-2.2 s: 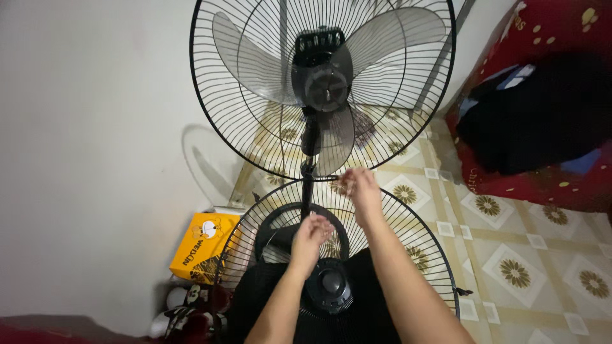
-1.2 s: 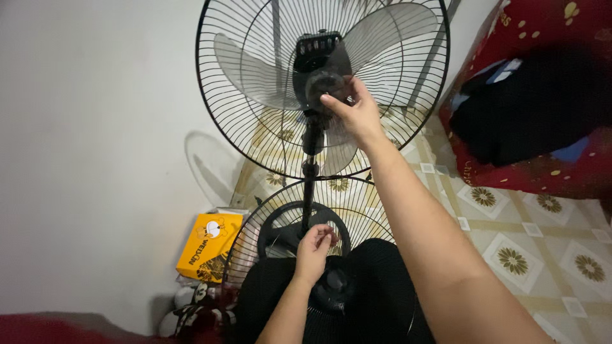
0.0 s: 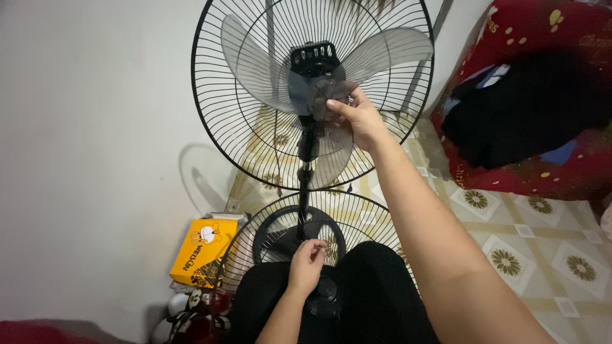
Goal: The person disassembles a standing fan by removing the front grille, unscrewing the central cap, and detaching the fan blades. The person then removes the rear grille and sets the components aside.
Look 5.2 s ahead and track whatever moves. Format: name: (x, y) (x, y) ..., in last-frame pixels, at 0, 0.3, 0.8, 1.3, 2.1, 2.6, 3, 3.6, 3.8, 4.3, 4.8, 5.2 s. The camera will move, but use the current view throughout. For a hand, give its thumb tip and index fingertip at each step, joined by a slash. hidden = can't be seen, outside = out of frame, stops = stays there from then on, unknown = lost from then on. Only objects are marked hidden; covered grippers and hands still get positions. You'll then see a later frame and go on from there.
translucent gray three-blade fan propeller: (330, 99) (324, 102) (330, 102) (332, 101) (328, 104) (326, 103) (325, 104) (326, 103) (326, 108) (332, 170) (339, 215) (334, 236)
left hand: (324, 250)/(325, 246) (325, 250)/(325, 245) (325, 250)/(325, 246) (323, 250)/(323, 243) (321, 250)/(321, 242) (323, 250)/(321, 241) (324, 250)/(323, 243) (322, 250)/(322, 244) (322, 249)/(321, 243) (308, 238)/(314, 234) (299, 235)/(306, 231) (260, 220)/(294, 206)
right hand: (330, 103)/(337, 85) (324, 107)/(331, 86) (333, 108)/(339, 86) (332, 108)/(337, 84) (320, 128)/(311, 134) (324, 128)/(320, 64) (323, 132)/(320, 82) (311, 127)/(328, 83) (311, 129)/(331, 85) (324, 197)/(332, 150) (332, 238)/(341, 193) (331, 259)/(334, 217)

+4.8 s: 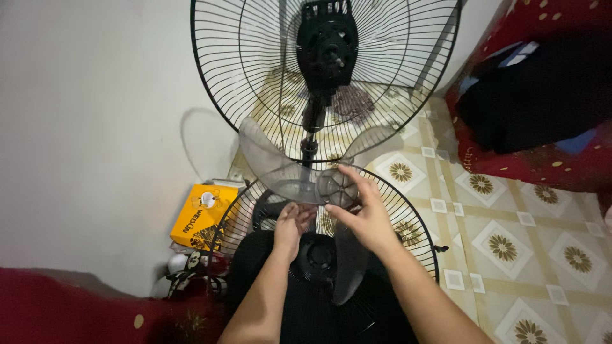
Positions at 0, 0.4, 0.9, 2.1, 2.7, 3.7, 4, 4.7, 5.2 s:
translucent gray three-blade fan propeller: (337, 188) (332, 210) (331, 213) (330, 221) stops
left hand: (296, 206)/(303, 202) (257, 188)/(293, 177) (255, 183)/(237, 168) (331, 227)/(321, 208) stops
right hand: (327, 210)/(340, 166) (324, 231)/(332, 190) (326, 236)/(331, 197) (323, 75)/(324, 40) (321, 82)/(328, 35) (314, 76)/(329, 39) (319, 81)/(330, 23) (321, 85)/(321, 33) (321, 73)/(333, 43)

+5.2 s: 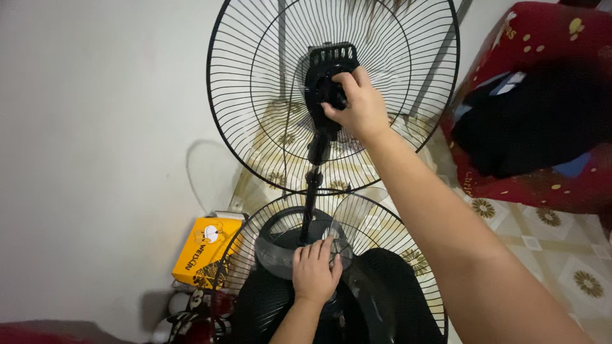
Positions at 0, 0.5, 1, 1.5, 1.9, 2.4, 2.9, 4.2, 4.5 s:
right hand: (326, 108)/(336, 81) (324, 111)/(333, 81) (323, 114)/(342, 72) (328, 110)/(326, 82) (334, 116)/(335, 74) (321, 107)/(352, 87) (328, 111)/(344, 83) (338, 112)/(334, 83) (341, 111)/(333, 82)

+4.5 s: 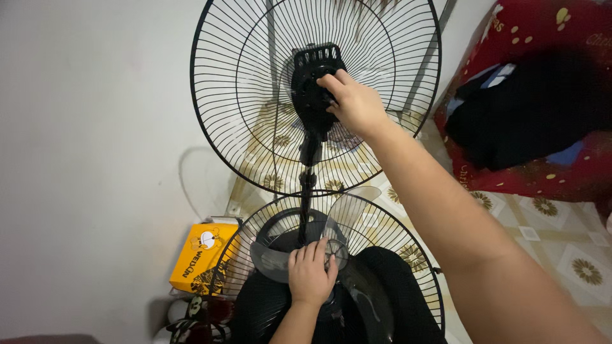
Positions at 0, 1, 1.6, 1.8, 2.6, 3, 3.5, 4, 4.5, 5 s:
right hand: (330, 111)/(321, 83) (309, 112)/(345, 80) (308, 109)/(334, 89) (307, 109)/(332, 87) (314, 114)/(328, 83) (316, 116)/(324, 82) (321, 118)/(322, 85) (331, 118)/(319, 88) (336, 111)/(314, 90) (313, 112)/(351, 81)

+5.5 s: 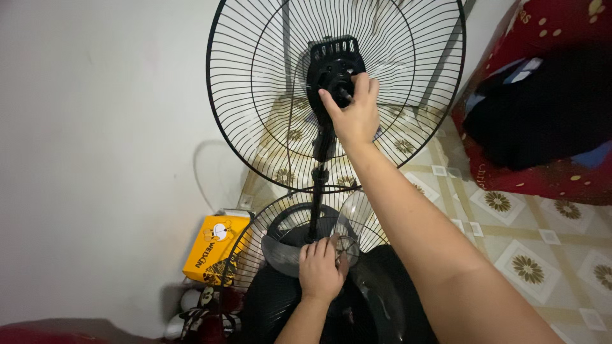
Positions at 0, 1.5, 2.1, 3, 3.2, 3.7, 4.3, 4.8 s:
right hand: (321, 92)/(352, 81) (329, 108)/(340, 72) (335, 109)/(333, 75) (343, 109)/(328, 80) (331, 106)/(357, 69) (320, 91)/(353, 84) (322, 103)/(345, 78) (327, 109)/(337, 76)

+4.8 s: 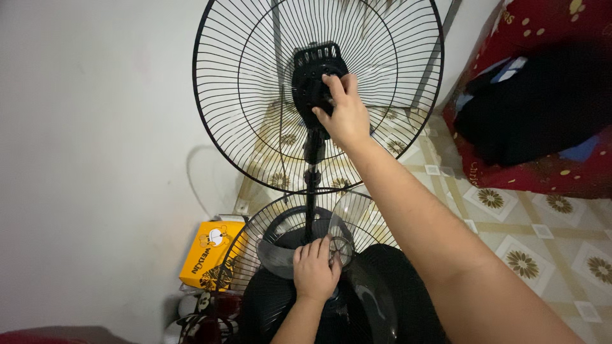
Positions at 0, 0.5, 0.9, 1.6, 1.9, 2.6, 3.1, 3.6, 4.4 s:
right hand: (316, 112)/(324, 79) (322, 113)/(320, 79) (329, 111)/(316, 83) (313, 106)/(343, 70) (312, 86)/(346, 89) (311, 99)/(337, 82) (314, 105)/(331, 77) (322, 111)/(322, 78) (334, 108)/(313, 84)

